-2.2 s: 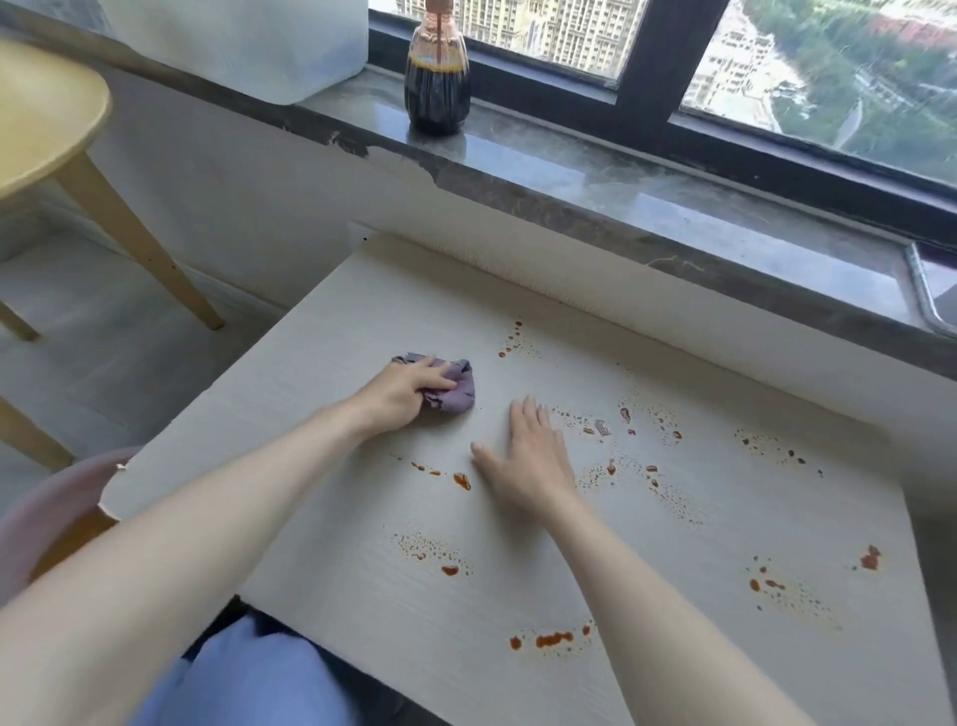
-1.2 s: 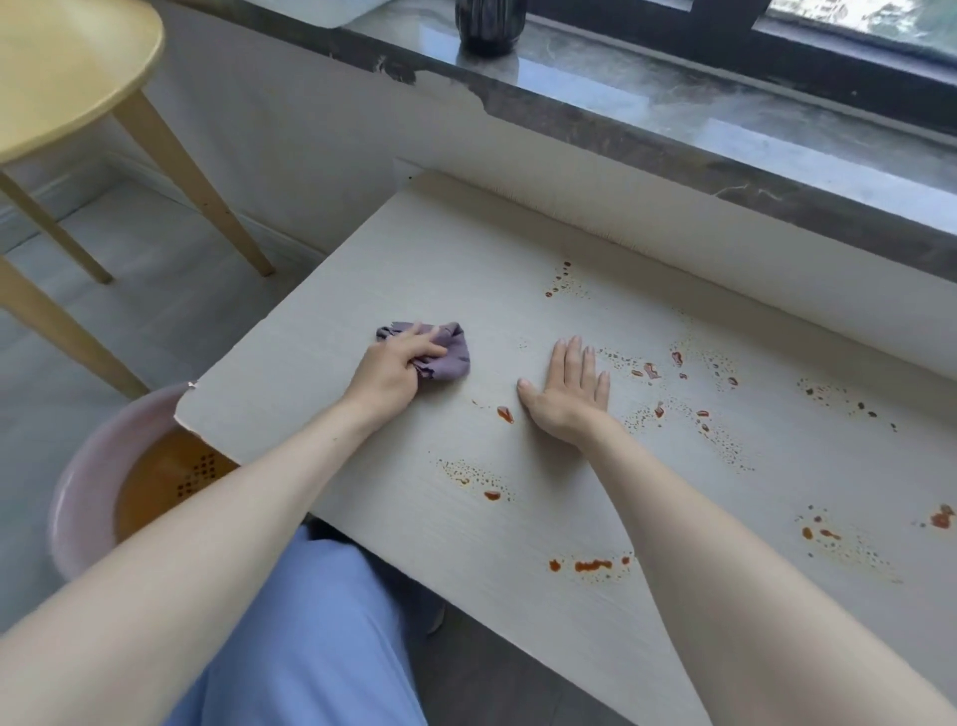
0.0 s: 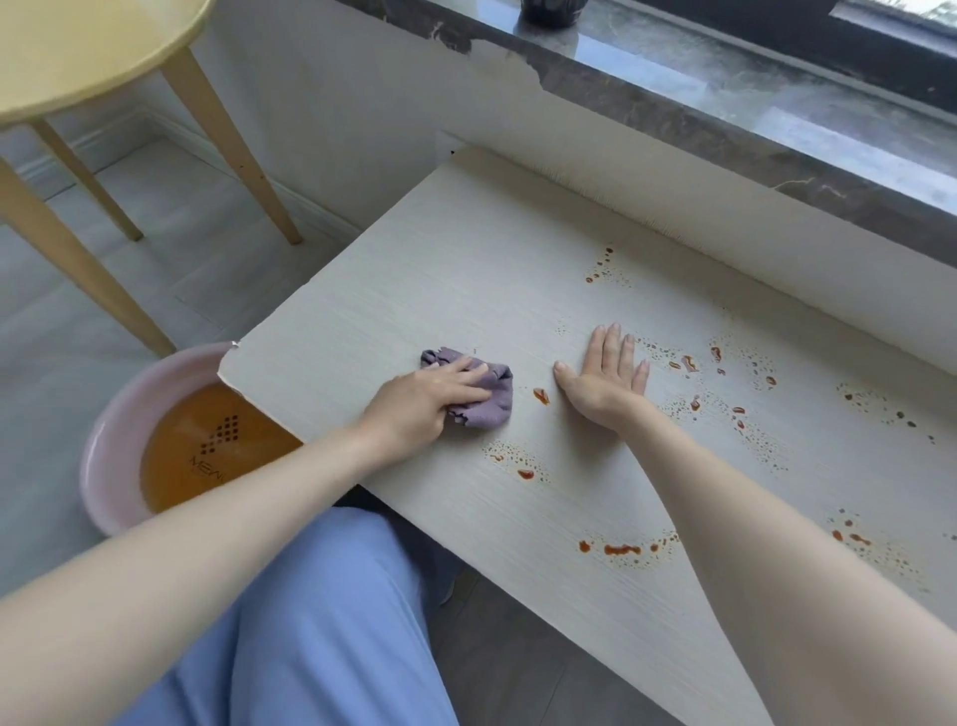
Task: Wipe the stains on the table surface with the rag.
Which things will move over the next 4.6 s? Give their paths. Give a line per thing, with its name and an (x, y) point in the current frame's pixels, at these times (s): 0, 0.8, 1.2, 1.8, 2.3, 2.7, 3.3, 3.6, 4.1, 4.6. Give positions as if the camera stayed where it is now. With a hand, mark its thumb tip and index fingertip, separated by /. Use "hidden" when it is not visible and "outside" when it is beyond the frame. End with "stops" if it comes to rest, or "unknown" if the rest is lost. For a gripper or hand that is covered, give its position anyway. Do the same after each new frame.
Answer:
purple rag: (474, 389) (444, 404) (427, 391) (439, 419) (403, 420) (425, 433) (454, 415) (490, 495) (481, 474) (478, 471)
left hand: (436, 397)/(489, 383) (390, 413)/(451, 399) (389, 395)/(434, 377) (412, 431)/(425, 419) (370, 443)/(382, 390) (389, 450)/(413, 411) (435, 416)/(468, 396) (457, 480)/(513, 474) (453, 471)/(500, 453) (446, 484)/(483, 439)
right hand: (560, 361)/(601, 326) (573, 445)/(609, 403) (556, 450)/(605, 409) stops

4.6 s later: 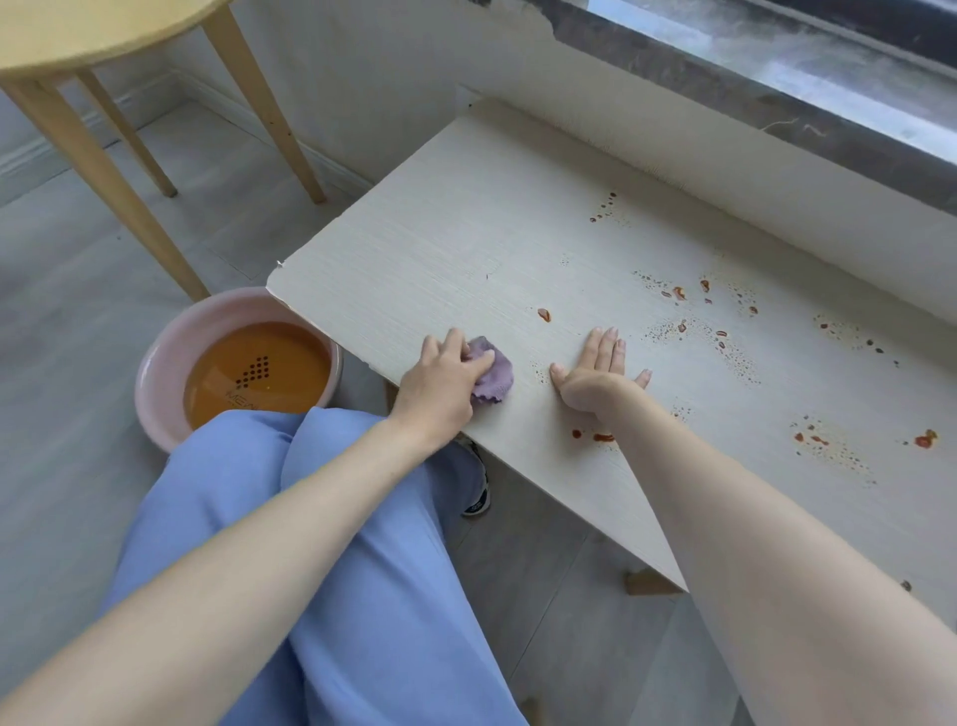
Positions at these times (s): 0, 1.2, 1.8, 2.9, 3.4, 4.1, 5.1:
purple rag: (487, 371) (542, 371) (542, 320) (521, 307) (552, 322) (570, 296) (559, 266)
left hand: (461, 380)/(492, 346) (510, 374)/(556, 368) (522, 312)/(559, 299) (492, 308)/(532, 291) (533, 322)/(569, 300) (554, 297)/(574, 283) (550, 270)/(568, 249)
right hand: (556, 361)/(602, 331) (588, 345)/(620, 293) (577, 358)/(599, 303) (632, 342)/(605, 298) (626, 334)/(602, 300) (629, 341)/(598, 301) (586, 303)/(623, 292)

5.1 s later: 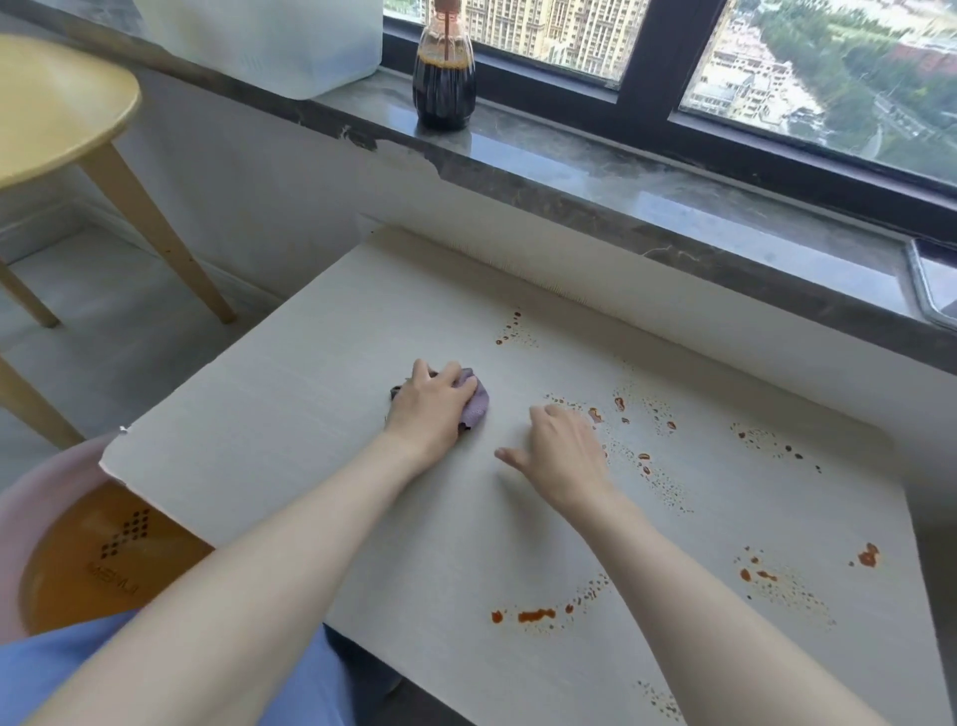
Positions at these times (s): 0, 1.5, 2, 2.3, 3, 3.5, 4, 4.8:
purple rag: (464, 398) (484, 384) (481, 386) (486, 385) (479, 352) (506, 349) (513, 361) (505, 315)
left hand: (454, 404)/(473, 378) (473, 390)/(503, 359) (462, 382)/(500, 368) (464, 380)/(507, 365) (459, 349)/(491, 328) (486, 354)/(515, 330) (497, 358)/(528, 339) (481, 306)/(490, 308)
right hand: (495, 441)/(534, 422) (496, 452)/(556, 373) stops

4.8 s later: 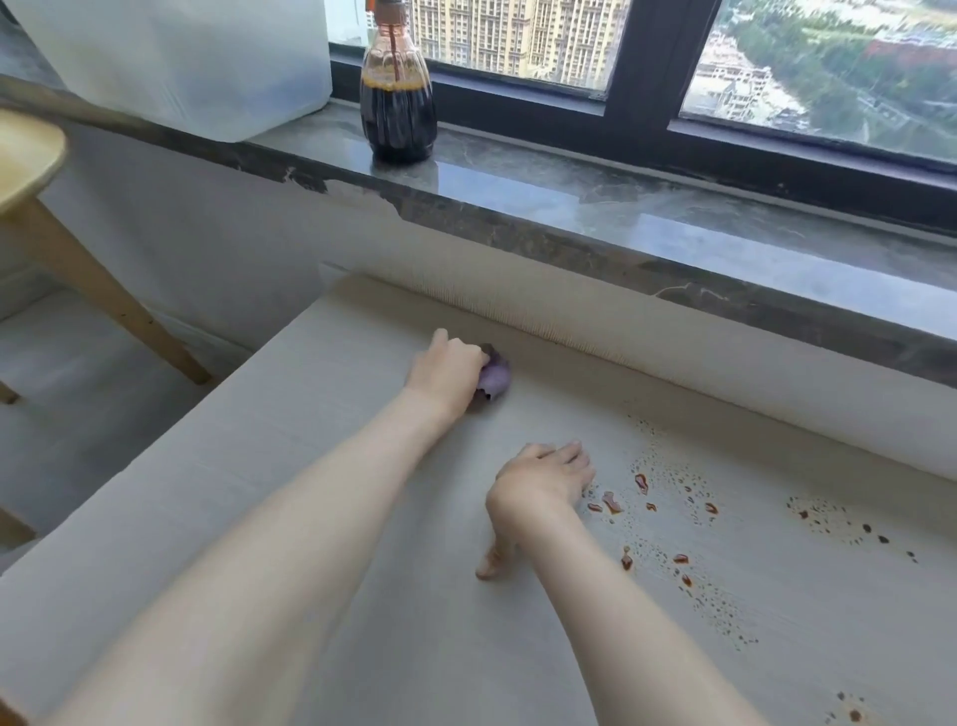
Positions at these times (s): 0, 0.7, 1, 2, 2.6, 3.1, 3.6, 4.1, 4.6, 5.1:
purple rag: (490, 374) (491, 367) (491, 364) (532, 370) (565, 384) (549, 375) (546, 404) (544, 414) (553, 399) (556, 424)

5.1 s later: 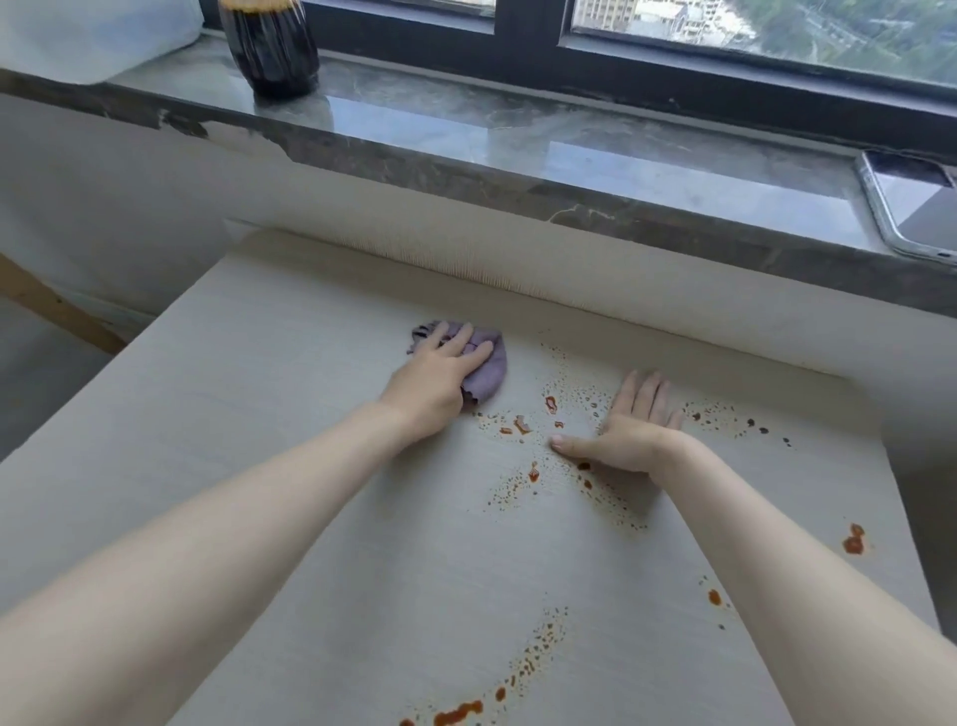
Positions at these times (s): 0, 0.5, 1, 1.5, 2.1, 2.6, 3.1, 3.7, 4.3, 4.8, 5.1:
purple rag: (471, 359) (467, 391) (478, 395) (486, 454) (476, 435) (491, 500) (468, 476) (480, 514) (428, 515) (448, 566) (435, 563)
left hand: (459, 375)/(490, 334) (441, 394)/(486, 364) (459, 407)/(501, 362) (454, 453)/(517, 429) (451, 445)/(495, 412) (452, 509)/(514, 483) (413, 477)/(487, 445) (448, 539)/(507, 482) (383, 532)/(445, 477) (418, 592)/(478, 529) (388, 586)/(457, 522)
right hand: (539, 443)/(635, 374) (539, 444)/(636, 376) (539, 445)/(637, 375) (540, 445)/(637, 376) (539, 446)/(639, 377) (540, 447)/(637, 377) (544, 437)/(651, 367) (577, 550)/(688, 522) stops

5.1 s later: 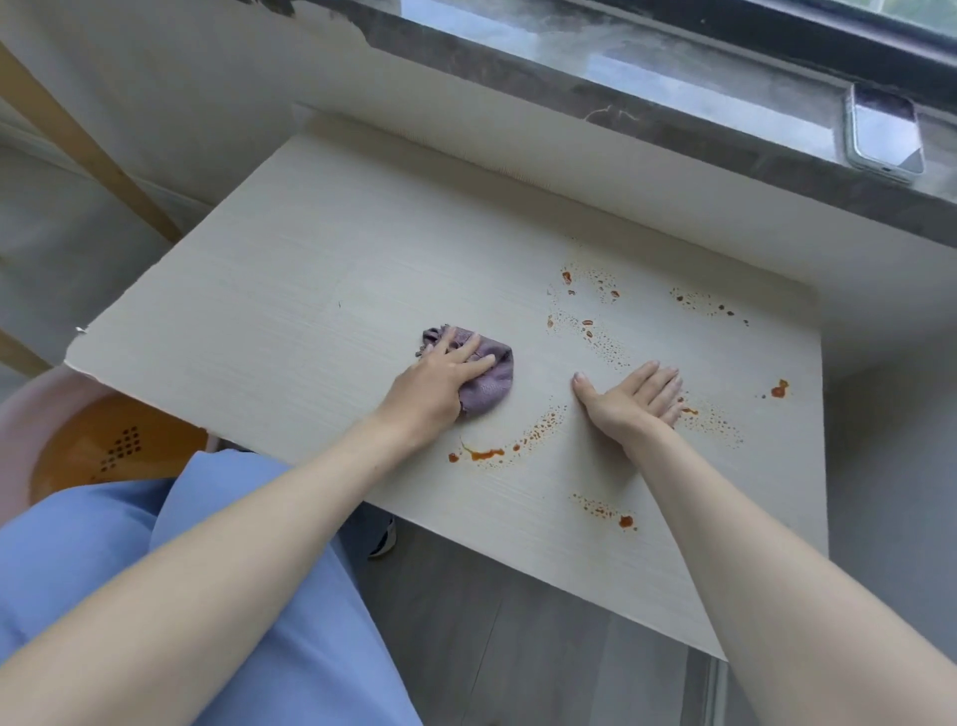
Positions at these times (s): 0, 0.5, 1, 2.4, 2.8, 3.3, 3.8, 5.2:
purple rag: (476, 368) (484, 419) (483, 448) (500, 499) (494, 496) (515, 490) (541, 409) (566, 305)
left hand: (442, 379)/(493, 344) (451, 429)/(509, 402) (434, 441)/(509, 429) (442, 510)/(518, 481) (437, 510)/(514, 479) (478, 491)/(546, 471) (522, 410)/(561, 384) (556, 305)/(588, 281)
right hand: (573, 375)/(657, 367) (574, 375)/(657, 368) (573, 376)/(657, 369) (574, 374)/(658, 369) (575, 374)/(659, 369) (575, 373)/(658, 369) (575, 374)/(659, 367) (569, 371)/(641, 302)

